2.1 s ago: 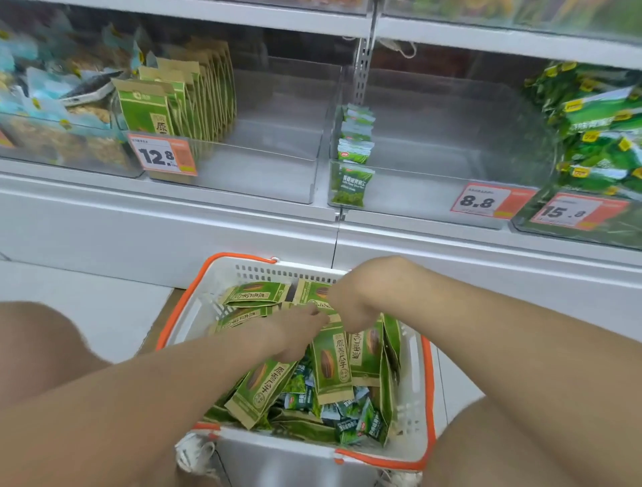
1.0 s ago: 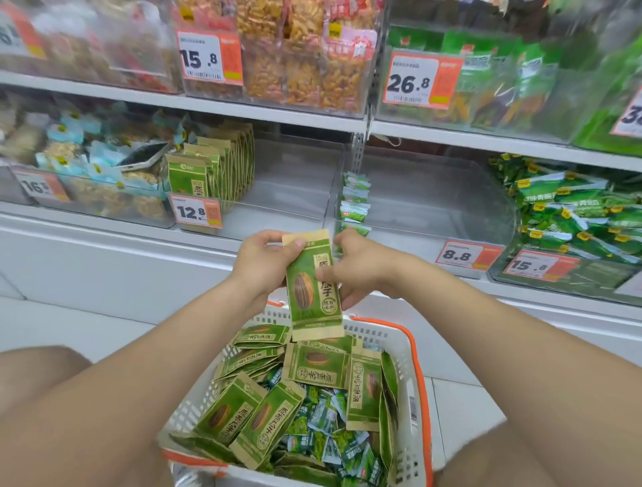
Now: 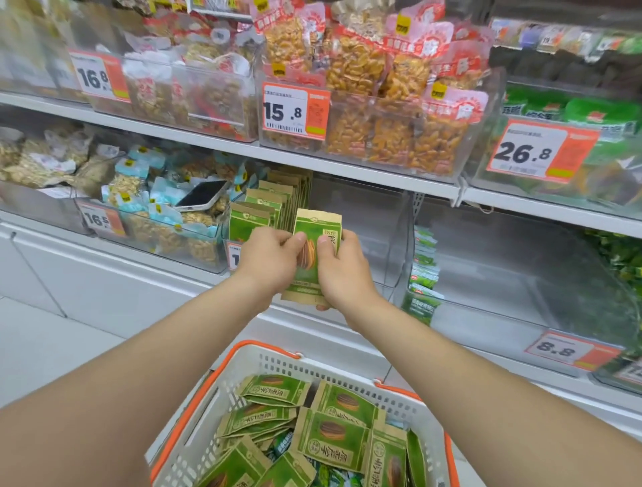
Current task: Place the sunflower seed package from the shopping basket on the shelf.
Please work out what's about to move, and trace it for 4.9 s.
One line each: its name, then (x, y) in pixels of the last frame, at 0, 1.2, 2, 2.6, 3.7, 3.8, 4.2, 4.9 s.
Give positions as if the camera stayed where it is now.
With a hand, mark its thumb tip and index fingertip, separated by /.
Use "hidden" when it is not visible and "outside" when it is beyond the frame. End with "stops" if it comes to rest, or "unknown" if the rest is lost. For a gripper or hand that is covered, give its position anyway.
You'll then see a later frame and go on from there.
green sunflower seed package: (313, 256) (319, 205) (316, 207) (304, 244) (297, 262) (295, 257) (316, 233) (316, 211)
left hand: (299, 233)/(294, 265) (276, 242)/(268, 204) (296, 258)/(288, 252) (251, 254)/(274, 249) (260, 256)/(231, 201) (263, 252)/(227, 202) (257, 254)/(224, 202) (271, 248)/(236, 206)
right hand: (326, 234)/(327, 238) (328, 203)/(343, 199) (322, 237)/(324, 223) (327, 276)/(307, 277) (313, 252)/(315, 253) (310, 250)/(305, 251) (316, 232)/(335, 228) (330, 216)/(354, 215)

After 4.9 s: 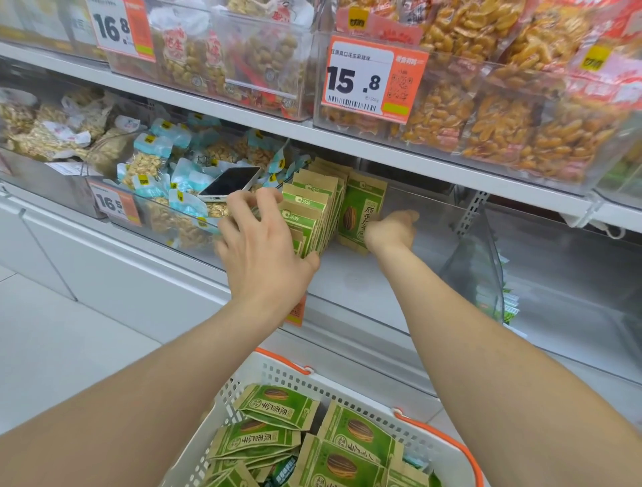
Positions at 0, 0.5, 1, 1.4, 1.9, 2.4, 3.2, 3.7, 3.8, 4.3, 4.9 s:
green sunflower seed package: (338, 467) (338, 467) (338, 467) (359, 484) outside (395, 443) (357, 317) (375, 231) (371, 225) (354, 221) (356, 227)
left hand: (315, 256)/(278, 201) (343, 247)/(334, 226) outside outside/(355, 460) (331, 483)/(341, 467) (392, 481)/(404, 441) (330, 253)/(353, 286) (318, 254)/(308, 220) (316, 251)/(303, 219) (313, 243)/(304, 231) (328, 243)/(320, 228)
right hand: (381, 219)/(408, 219) (373, 238)/(369, 251) outside outside (413, 478)/outside (387, 379)/(377, 342) (381, 281)/(378, 320) (386, 214)/(395, 229) (385, 216)/(397, 218) (372, 216)/(385, 213) (370, 260)/(364, 228)

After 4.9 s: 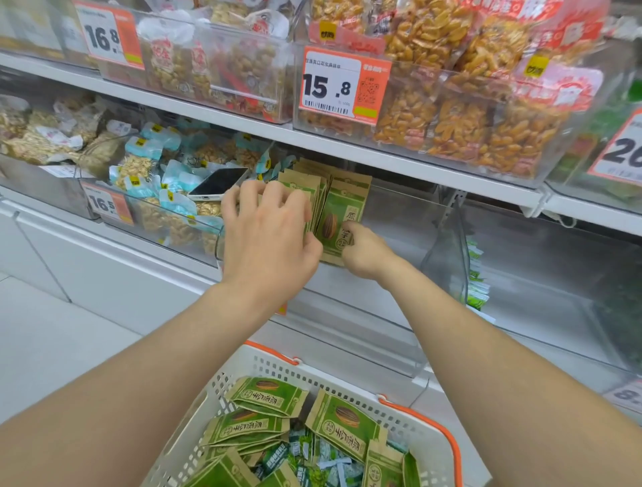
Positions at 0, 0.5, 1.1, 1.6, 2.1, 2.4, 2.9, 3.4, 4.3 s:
green sunflower seed package: (339, 223) (333, 279) stops
green sunflower seed package: (281, 477) (281, 477) (281, 477) outside (350, 474) (367, 359) (354, 265) (335, 259) (349, 221)
left hand: (308, 236)/(300, 222) (316, 346)/(290, 352) outside outside (361, 359)/(344, 349) (346, 279)/(345, 309) (299, 208)/(296, 249) (288, 241)/(283, 215) (289, 238)/(284, 222)
right hand: (352, 253)/(347, 223) (343, 319)/(345, 328) (353, 475)/(351, 472) (370, 461)/(387, 483) (348, 382)/(358, 368) (370, 292)/(364, 318) (367, 238)/(356, 276) (324, 256)/(344, 258) (345, 233)/(374, 213)

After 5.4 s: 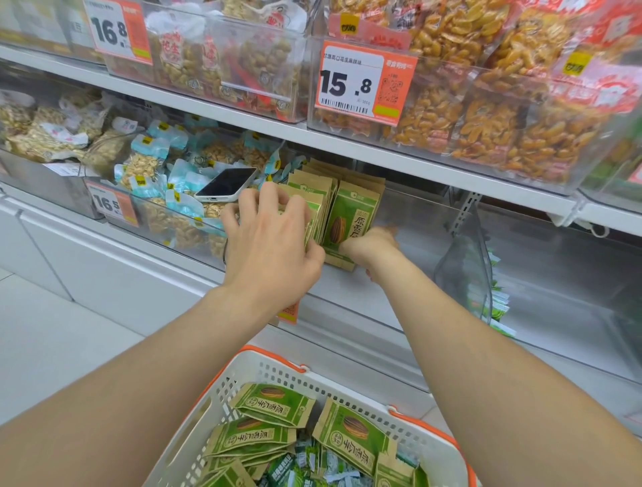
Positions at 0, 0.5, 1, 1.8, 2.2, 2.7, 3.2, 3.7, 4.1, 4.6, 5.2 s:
green sunflower seed package: (349, 225) (332, 280) (332, 280) (332, 280) (332, 280) (332, 280) hidden hidden hidden hidden hidden
green sunflower seed package: outside outside outside outside outside outside (398, 387) (358, 262) (331, 272) (346, 252) (344, 226)
left hand: (310, 242)/(302, 222) (341, 290)/(328, 291) outside outside outside (398, 361)/(421, 379) (358, 274)/(372, 304) (299, 256)/(313, 230) (307, 262)/(306, 235) (311, 260)/(309, 242) (309, 260)/(308, 241)
right hand: (339, 248)/(383, 236) (365, 274)/(348, 276) outside outside outside (429, 365)/(434, 372) (382, 310)/(378, 321) (357, 250)/(367, 251) (320, 274)/(333, 255) (347, 257)/(363, 240) (330, 235)/(372, 210)

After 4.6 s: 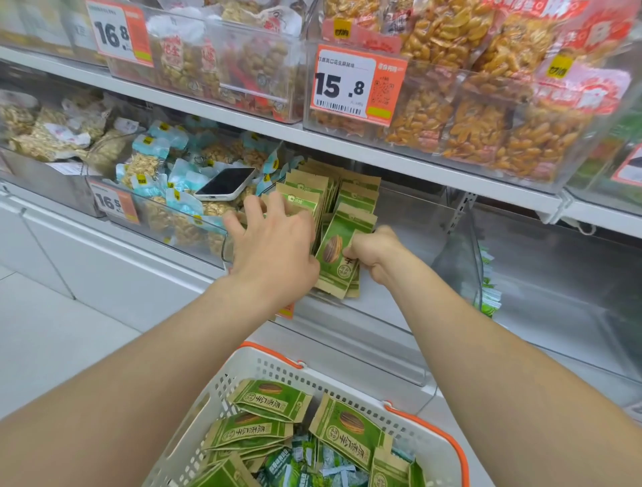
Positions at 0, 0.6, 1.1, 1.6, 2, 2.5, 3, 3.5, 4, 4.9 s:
green sunflower seed package: (342, 250) (341, 225) (342, 222) stops
green sunflower seed package: (349, 430) (349, 430) (349, 430) (349, 430) (349, 430) (349, 430) (349, 430) (349, 430) (359, 438) (345, 484)
left hand: (307, 257)/(305, 239) (306, 256)/(304, 238) (304, 255)/(304, 237) (305, 255)/(305, 237) (307, 255)/(305, 237) (313, 244)/(303, 210) (349, 314)/(338, 321) outside (340, 440)/(338, 422) (306, 405)/(320, 414)
right hand: (343, 255)/(360, 239) (327, 234)/(369, 209) (329, 229)/(375, 209) (338, 222)/(364, 219) (338, 221)/(365, 217) (350, 213)/(367, 230) (375, 363)/(380, 368) (437, 481)/outside (432, 476)/(433, 482) outside/(373, 484)

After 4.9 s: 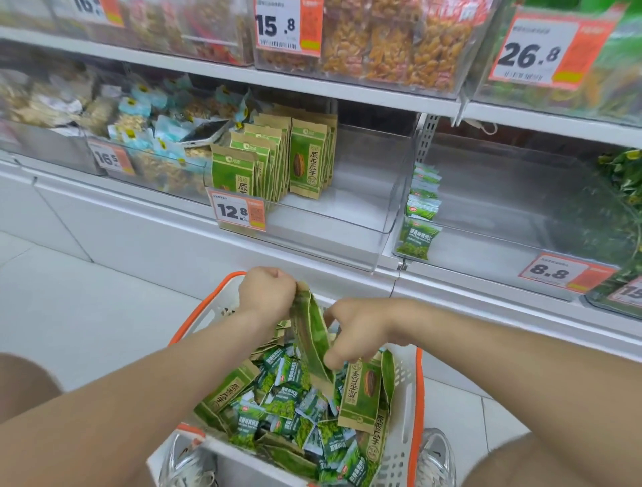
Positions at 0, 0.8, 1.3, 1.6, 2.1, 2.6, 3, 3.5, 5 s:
green sunflower seed package: (312, 339) (317, 261) (316, 246) (308, 249) (297, 223) (285, 189) (318, 159) (300, 161) (296, 167)
left hand: (280, 288)/(292, 296) (299, 222)/(309, 261) (284, 208)/(297, 242) (286, 192)/(318, 211) (290, 174)/(301, 197) (279, 140)/(288, 155) (269, 167)/(244, 132) (253, 186)/(233, 140) (219, 356)/(227, 346)
right hand: (332, 365)/(332, 337) (325, 218)/(337, 245) (324, 196)/(324, 224) (315, 199)/(318, 226) (303, 169)/(319, 206) (292, 149)/(303, 183) (340, 131)/(334, 158) (316, 156)/(318, 160) (285, 328)/(293, 332)

